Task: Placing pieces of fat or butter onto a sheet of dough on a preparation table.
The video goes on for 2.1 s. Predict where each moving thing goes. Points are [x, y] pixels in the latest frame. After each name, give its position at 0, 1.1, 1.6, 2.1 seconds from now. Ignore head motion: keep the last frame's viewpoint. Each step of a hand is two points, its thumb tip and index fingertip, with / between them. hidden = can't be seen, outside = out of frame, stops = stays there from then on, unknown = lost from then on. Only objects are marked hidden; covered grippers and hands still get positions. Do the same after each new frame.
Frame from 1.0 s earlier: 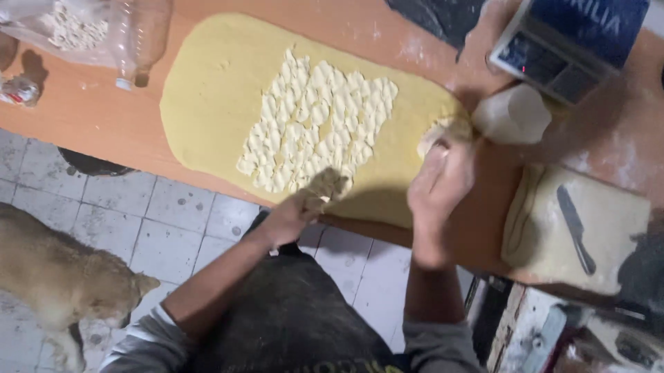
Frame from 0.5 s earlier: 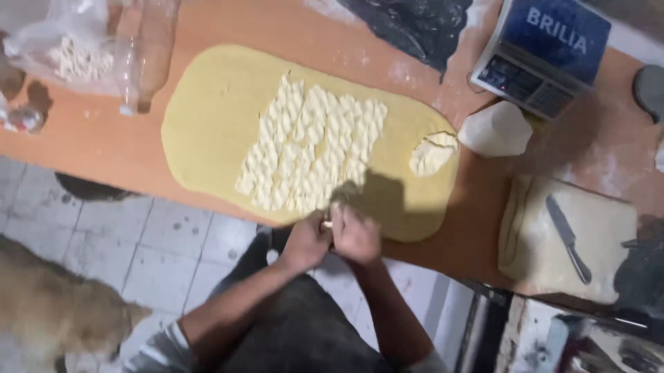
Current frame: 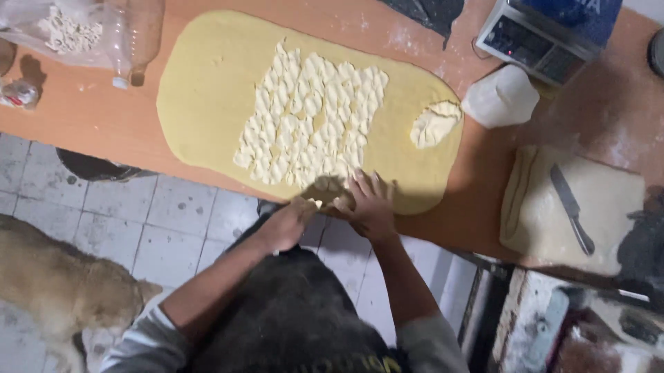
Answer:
left hand: [313, 209]/[312, 213] [333, 224]/[316, 213] [329, 191]/[330, 185] [307, 177]/[282, 156]
right hand: [334, 206]/[352, 184] [349, 198]/[353, 202] [329, 158]/[335, 167] [316, 149]/[319, 121]

